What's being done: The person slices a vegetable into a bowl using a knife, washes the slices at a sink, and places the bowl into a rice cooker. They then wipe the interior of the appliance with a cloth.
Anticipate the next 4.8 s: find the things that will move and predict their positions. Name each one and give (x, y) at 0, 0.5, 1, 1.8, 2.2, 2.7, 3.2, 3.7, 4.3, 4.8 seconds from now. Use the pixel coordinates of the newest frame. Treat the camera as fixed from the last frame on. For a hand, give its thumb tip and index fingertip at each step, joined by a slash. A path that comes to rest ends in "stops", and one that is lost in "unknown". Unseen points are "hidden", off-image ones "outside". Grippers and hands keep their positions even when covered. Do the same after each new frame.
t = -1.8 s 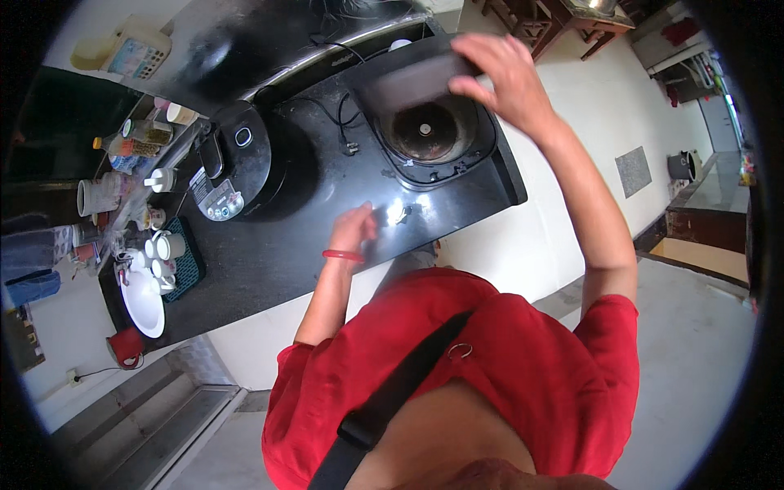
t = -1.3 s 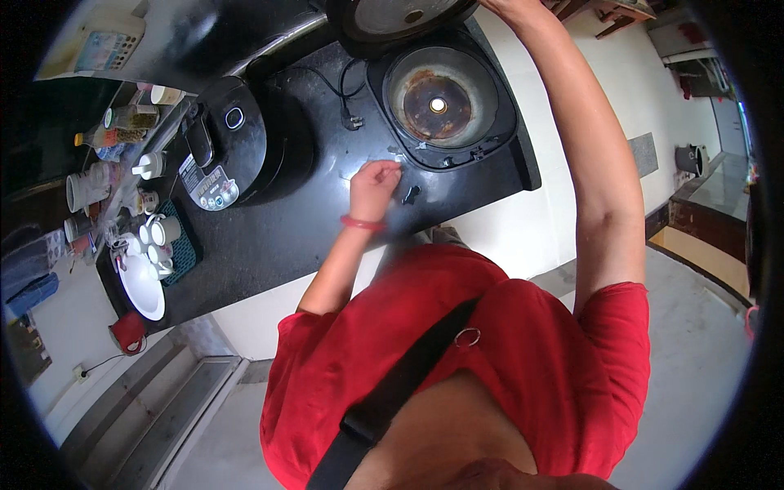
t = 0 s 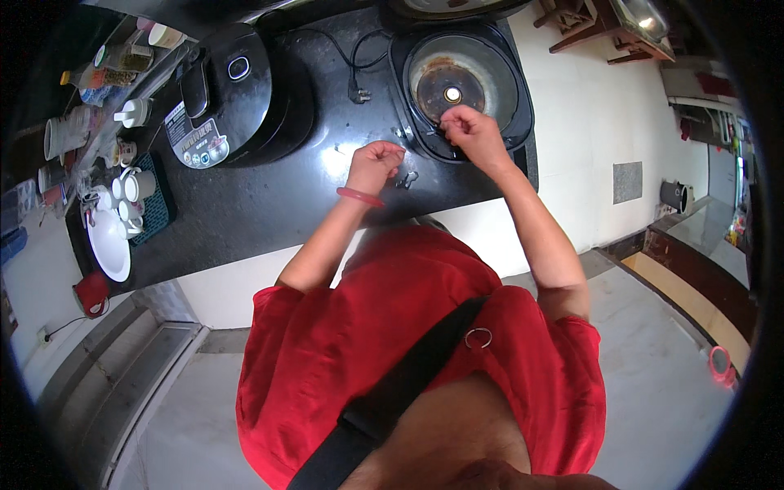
white cloth: hidden hidden hidden hidden hidden hidden hidden hidden (727, 118) (705, 92)
left hand: (401, 154)/(404, 153) (442, 171)/(445, 168) (560, 190)/(558, 192) (645, 136)/(641, 135) (685, 158)/(682, 156) (630, 98)/(629, 100) (681, 96)/(680, 96) (679, 110)/(677, 110) (693, 128)/(690, 128) (690, 159)/(687, 161)
right hand: (447, 127)/(445, 121) (526, 191)/(523, 186) (615, 229)/(614, 223) (678, 213)/(677, 210) (692, 207)/(692, 205) (719, 173)/(718, 172) (735, 154)/(734, 153) (733, 136)/(733, 135) (729, 125)/(727, 123) (714, 96)/(709, 92)

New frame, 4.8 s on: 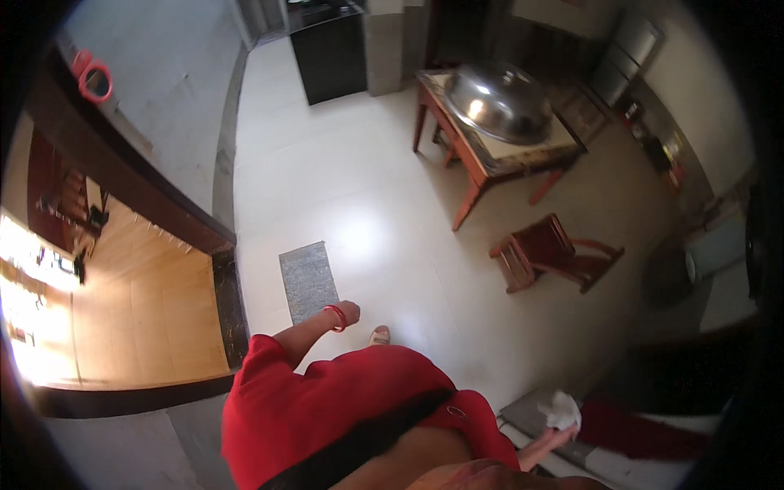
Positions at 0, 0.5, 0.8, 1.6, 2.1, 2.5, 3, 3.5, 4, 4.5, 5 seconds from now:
white cloth: (562, 412) (434, 204) (370, 115) (323, 34) (329, 11) (319, 20) (317, 21) (335, 18) (333, 16) (316, 14) (324, 12)
left hand: (357, 315)/(352, 317) (332, 227)/(332, 231) (264, 269)/(264, 273) (237, 124)/(238, 127) (239, 118)/(238, 122) (242, 95)/(242, 96) (260, 65)/(260, 66) (295, 36)/(297, 39) (312, 18)/(318, 18) stops
right hand: (575, 423)/(572, 415) (449, 192)/(443, 182) (374, 104)/(363, 104) (325, 24)/(322, 25) (329, 1)/(329, 1) (317, 13)/(323, 13) (317, 16)/(319, 15) (337, 9)/(338, 9) (331, 9)/(335, 12) (312, 14)/(314, 15) (324, 3)/(326, 6)

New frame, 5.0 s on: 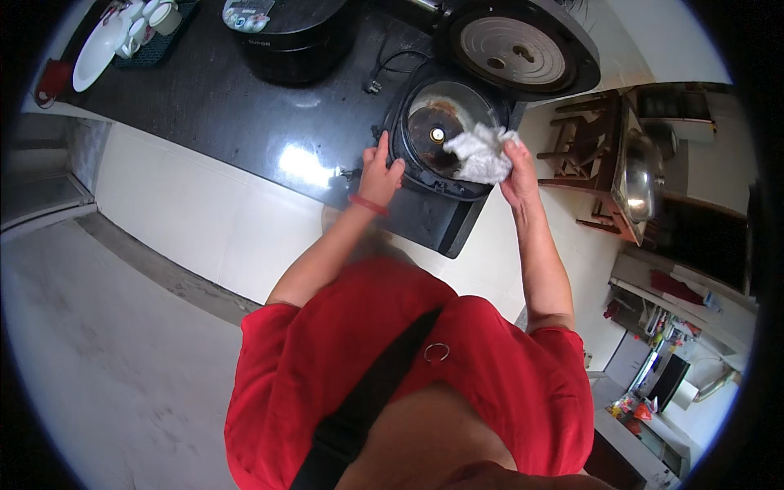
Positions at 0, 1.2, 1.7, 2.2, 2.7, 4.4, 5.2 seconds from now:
white cloth: (481, 153) (497, 148) (462, 218) (436, 175) (450, 191) (506, 189) (462, 194)
right hand: (500, 139)/(491, 133) (502, 138)/(502, 132) (461, 200)/(469, 200) (439, 166)/(428, 152) (453, 185)/(442, 175) (532, 186)/(514, 170) (463, 195)/(477, 173)

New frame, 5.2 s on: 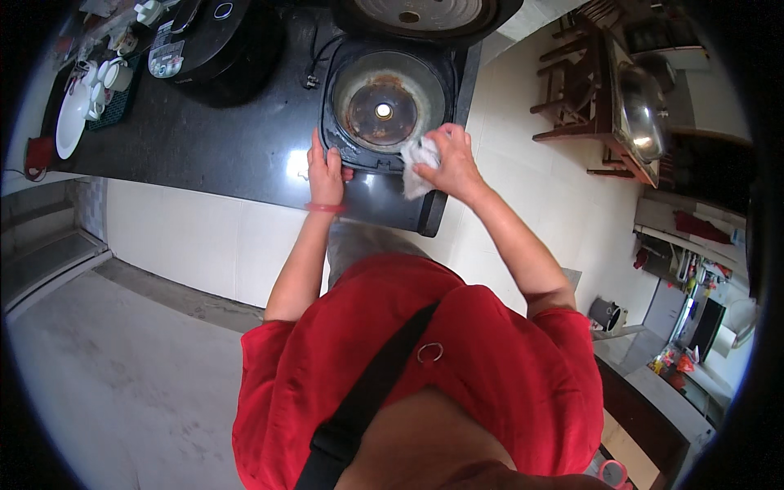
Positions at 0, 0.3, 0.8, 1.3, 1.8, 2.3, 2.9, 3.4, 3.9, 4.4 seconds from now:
dark grey rice cooker lid: (423, 13) (423, 13) (423, 13) (423, 13) (423, 13) (423, 13) outside outside outside outside
white cloth: (419, 165) (446, 157) (445, 63) (481, 79) (445, 66) (383, 66) outside outside (398, 36) (386, 31)
left hand: (334, 150)/(321, 130) (333, 152)/(318, 131) (334, 153)/(318, 132) (346, 160)/(327, 138) (344, 158)/(325, 133) (338, 151)/(318, 121) (352, 3)/outside (347, 4)/outside stops
right hand: (420, 166)/(431, 139) (447, 139)/(448, 129) (449, 60)/(470, 61) (515, 65)/(515, 68) (415, 60)/(417, 54) (406, 58)/(411, 48) outside (386, 0)/outside (403, 37)/(426, 31) (395, 19)/(401, 4)

